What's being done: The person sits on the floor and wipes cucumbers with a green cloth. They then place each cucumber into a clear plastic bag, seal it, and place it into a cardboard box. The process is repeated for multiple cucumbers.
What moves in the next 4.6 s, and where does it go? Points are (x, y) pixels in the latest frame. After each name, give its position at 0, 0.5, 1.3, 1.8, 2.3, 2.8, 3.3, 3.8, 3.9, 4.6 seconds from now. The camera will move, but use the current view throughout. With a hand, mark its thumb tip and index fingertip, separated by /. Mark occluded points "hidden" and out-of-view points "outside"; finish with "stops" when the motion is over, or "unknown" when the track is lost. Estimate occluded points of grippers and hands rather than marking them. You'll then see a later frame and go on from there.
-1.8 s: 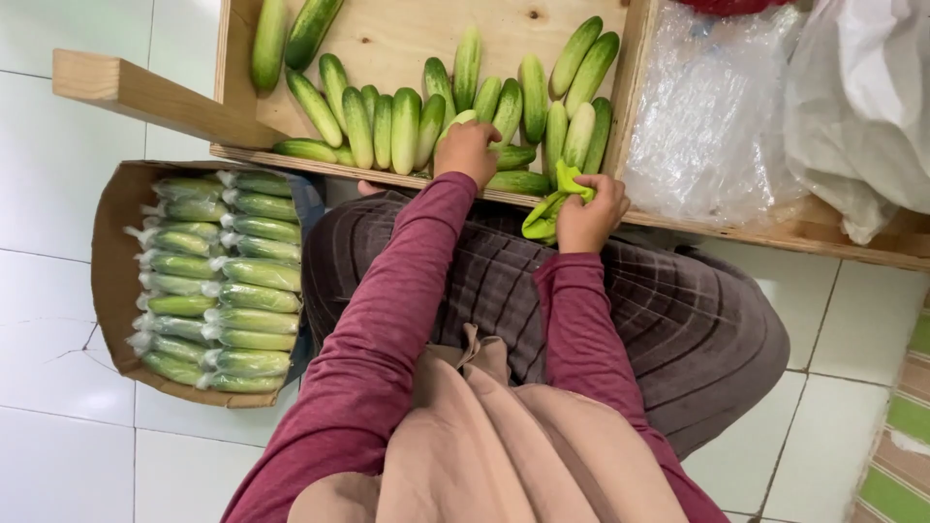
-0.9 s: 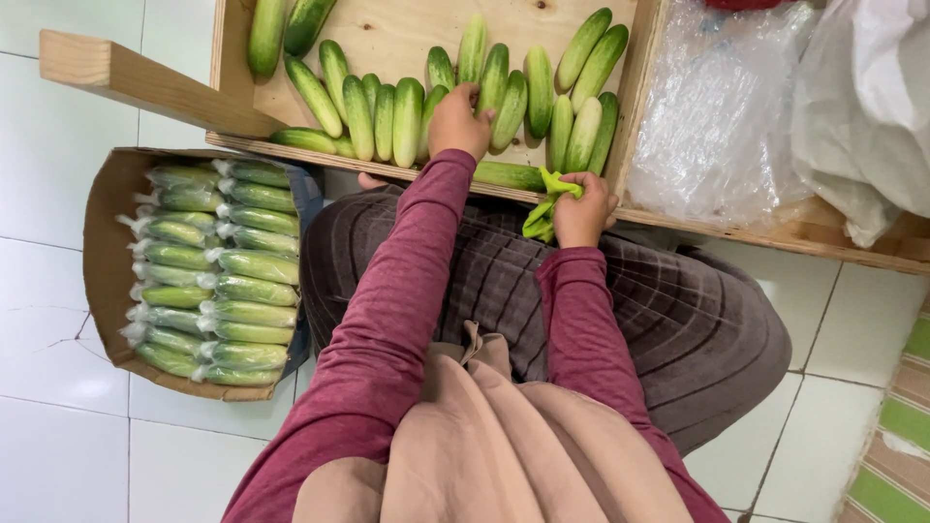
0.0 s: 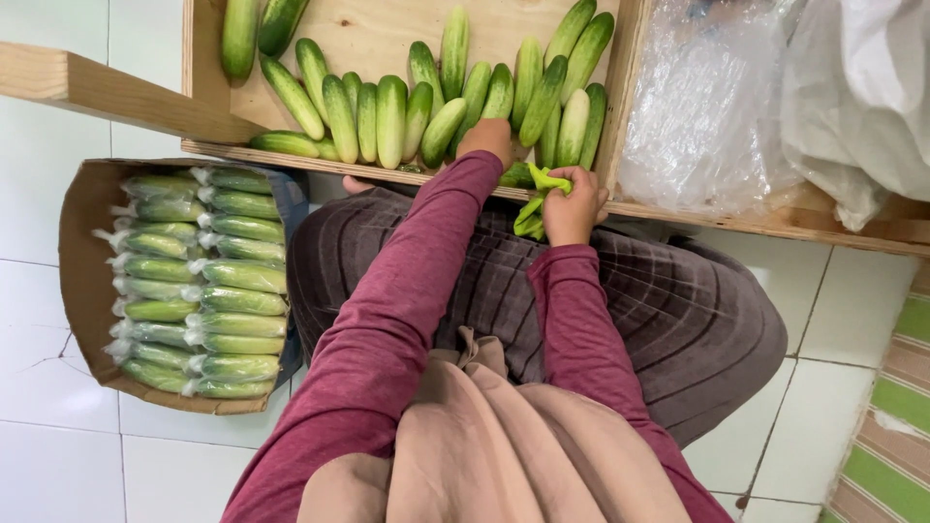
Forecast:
green cloth: (538, 202) (535, 203) (537, 198) (531, 186) (457, 195) (446, 190) (489, 138) (461, 186) (474, 170) (484, 189)
curved cucumber with a pale tip: (443, 131) (443, 131) (481, 138) (445, 175) (458, 200) (456, 195) (478, 202) (465, 208) (472, 205) (477, 206)
left hand: (508, 149)/(502, 138) (491, 146)/(493, 145) (471, 128)/(472, 86) (430, 150)/(454, 142) (457, 146)/(478, 136) (445, 148)/(464, 129) (457, 147)/(490, 153) (446, 146)/(492, 135) (448, 145)/(490, 137) (400, 152)/(472, 135)
right hand: (557, 195)/(554, 182) (558, 196)/(552, 183) (562, 197)/(551, 177) (561, 187)/(585, 159) (445, 221)/(443, 187) (441, 218)/(443, 174) (484, 160)/(484, 123) (448, 213)/(446, 181) (458, 196)/(458, 160) (444, 217)/(481, 166)

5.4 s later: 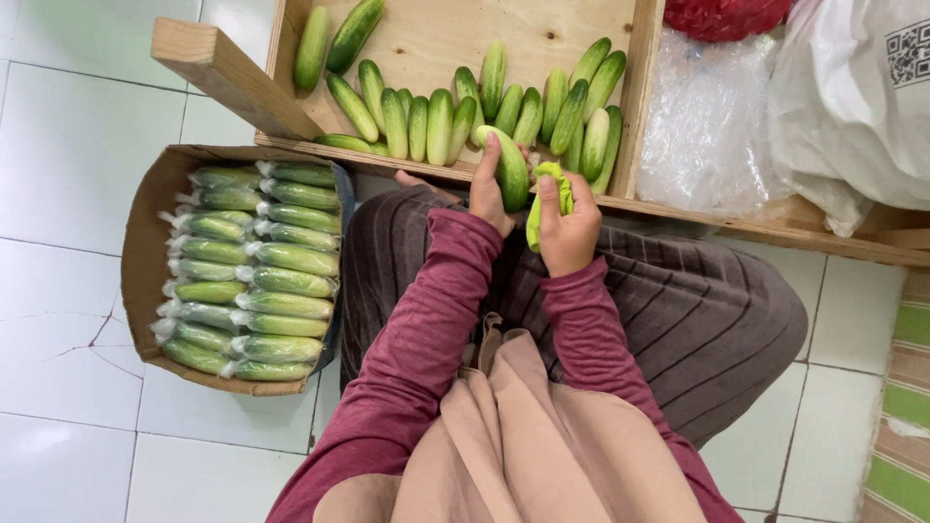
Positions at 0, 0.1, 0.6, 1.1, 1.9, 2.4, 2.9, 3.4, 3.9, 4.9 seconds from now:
green cloth: (546, 199) (562, 176) (517, 159) (522, 165) (520, 171) (552, 141) (514, 179) (520, 160) (526, 157) (552, 162)
curved cucumber with a pale tip: (507, 164) (518, 169) (515, 166) (511, 163) (523, 165) (536, 195) (528, 170) (516, 194) (518, 190) (524, 194)
left hand: (490, 137)/(521, 147) (508, 136)/(534, 148) (520, 151)/(541, 145) (491, 142)/(506, 153) (512, 152)/(520, 154) (538, 158)/(543, 158) (512, 153)/(517, 146) (510, 167)/(520, 169) (513, 165)/(521, 166) (524, 155)/(532, 161)
right hand: (555, 174)/(552, 178) (572, 181)/(583, 142) (528, 169)/(526, 129) (529, 184)/(541, 136) (524, 180)/(542, 142) (550, 144)/(568, 118) (498, 187)/(521, 155) (522, 166)/(524, 142) (524, 164)/(537, 128) (543, 175)/(568, 147)

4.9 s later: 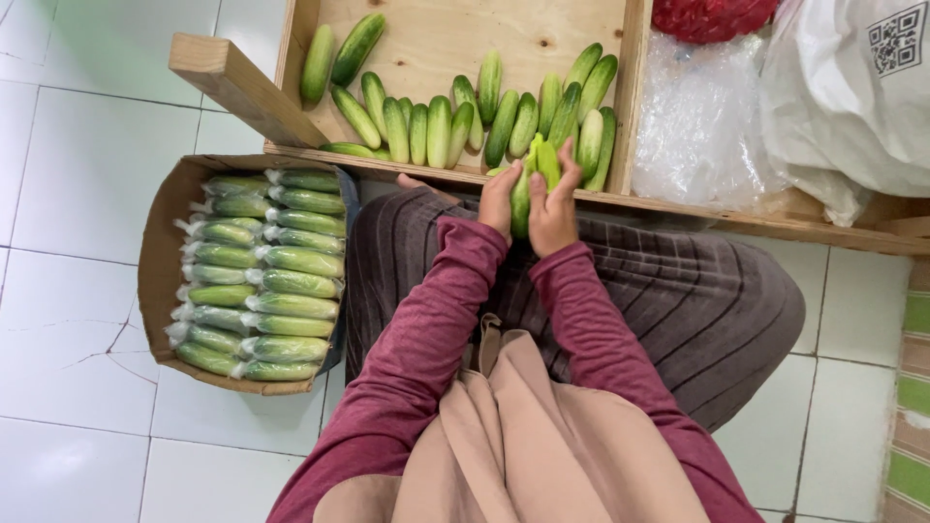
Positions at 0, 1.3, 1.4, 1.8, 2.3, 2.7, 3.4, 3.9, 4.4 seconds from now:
green cloth: (545, 161) (564, 160) (565, 160) (511, 194) (534, 178) (519, 188) (525, 177) (556, 168) (559, 154)
curved cucumber with a pale tip: (522, 196) (534, 199) (535, 198) (505, 171) (515, 173) (517, 168) (528, 168) (530, 182) (695, 210)
left hand: (519, 159)/(527, 164) (535, 161)/(537, 176) (540, 161)/(541, 175) (488, 147)/(494, 153) (511, 135)/(520, 147) (500, 152)/(507, 160) (514, 155)/(521, 156) (520, 161)/(521, 167) (680, 139)/(679, 155)
right hand: (537, 173)/(560, 147) (557, 177)/(595, 143) (559, 175)/(599, 143) (508, 206)/(518, 172) (539, 193)/(560, 156) (521, 202)/(529, 176) (532, 191)/(539, 155) (572, 172)/(595, 152) (684, 210)/(684, 202)

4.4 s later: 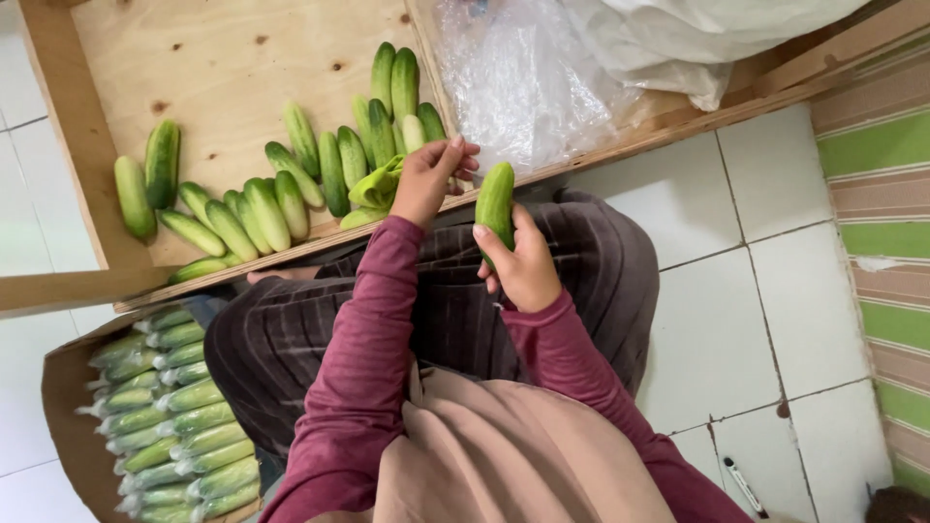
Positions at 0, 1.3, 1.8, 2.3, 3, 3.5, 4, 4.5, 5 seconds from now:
curved cucumber with a pale tip: (494, 212) (532, 174) (537, 171) (552, 163) (554, 160) (556, 167) (548, 188) (479, 217) (447, 201)
clear plastic bag: hidden hidden hidden hidden (569, 118) (567, 107) (451, 167) (387, 272) (380, 264)
left hand: (460, 138)/(475, 148) (526, 109)/(536, 103) (542, 115)/(540, 101) (553, 97)/(545, 87) (542, 104)/(544, 91) (519, 80)/(526, 80) (403, 129)/(391, 129) (359, 255)/(318, 210) (342, 253)/(299, 214)
right hand: (475, 224)/(487, 204) (523, 172)/(516, 177) (530, 169)/(520, 175) (545, 159)/(535, 163) (547, 155)/(533, 163) (547, 170)/(541, 174) (532, 199)/(538, 178) (453, 222)/(465, 200) (395, 219)/(424, 188)

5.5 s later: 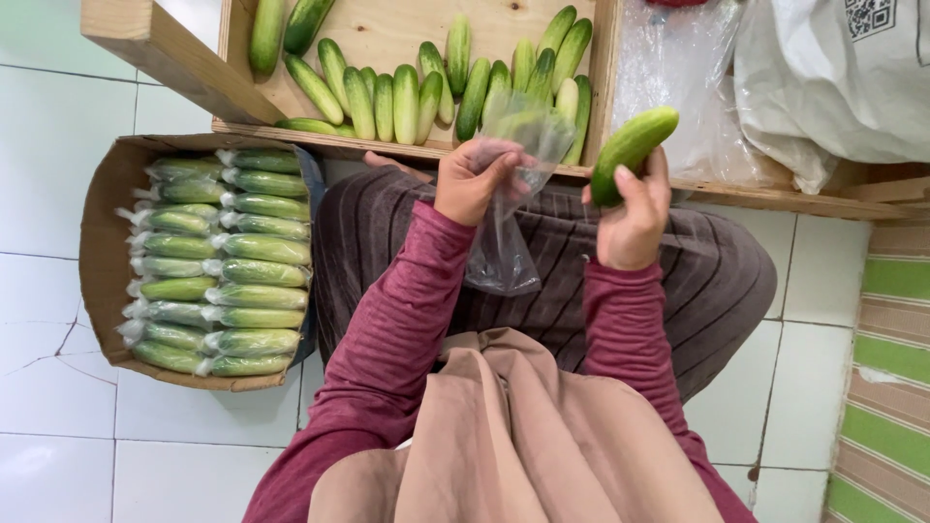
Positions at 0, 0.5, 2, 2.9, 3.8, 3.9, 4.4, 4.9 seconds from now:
curved cucumber with a pale tip: (629, 153) (629, 153) (537, 168) (537, 241) (504, 187) (502, 192) (496, 191) (517, 224)
clear plastic bag: (511, 196) (516, 207) (524, 226) (553, 211) (511, 128) (508, 135) (506, 133) (545, 176)
left hand: (518, 153)/(519, 146) (535, 178)/(525, 169) (562, 190)/(547, 165) (573, 217)/(574, 182) (524, 185)/(522, 140) (518, 177)/(518, 133) (511, 161)/(499, 144) (553, 225)/(545, 174)
right hand: (617, 164)/(629, 131) (625, 169)/(671, 146) (560, 187)/(592, 157) (591, 155)/(580, 165) (522, 206)/(531, 188) (522, 211)/(531, 197) (540, 190)/(543, 181) (580, 152)/(578, 135)

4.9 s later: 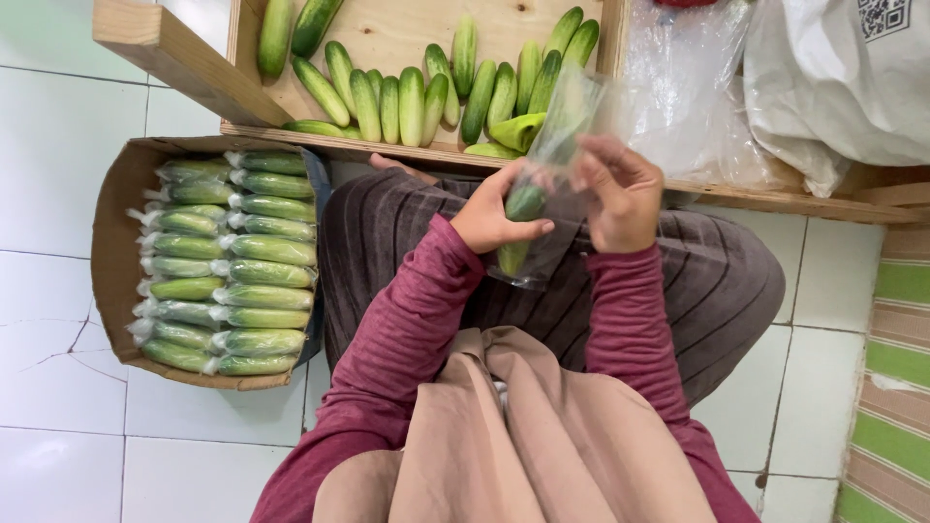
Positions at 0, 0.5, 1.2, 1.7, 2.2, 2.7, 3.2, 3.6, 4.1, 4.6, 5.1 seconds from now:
curved cucumber with a pale tip: (520, 225) (524, 228) (499, 197) (502, 194) (506, 190) (492, 176) (505, 171) (502, 173) (498, 203) (507, 222) (533, 256)
clear plastic bag: (549, 177) (558, 188) (496, 138) (495, 134) (494, 128) (480, 114) (486, 123) (484, 122) (478, 143) (517, 164) (556, 201)
left hand: (557, 225)/(549, 175) (560, 230)/(559, 175) (517, 167)/(511, 146) (518, 163)/(519, 145) (528, 151)/(524, 136) (444, 141)/(501, 126) (513, 169)/(503, 127) (513, 167)/(517, 129) (492, 157)/(519, 155) (535, 176)/(531, 200) (571, 224)/(556, 257)
right hand: (584, 152)/(582, 136) (576, 142)/(583, 110) (537, 186)/(535, 165) (545, 176)/(539, 161) (518, 178)/(525, 160) (482, 204)/(494, 167) (493, 204)/(521, 155) (498, 202)/(515, 156) (506, 224)/(505, 191) (554, 162)/(567, 133) (615, 113)/(601, 124)

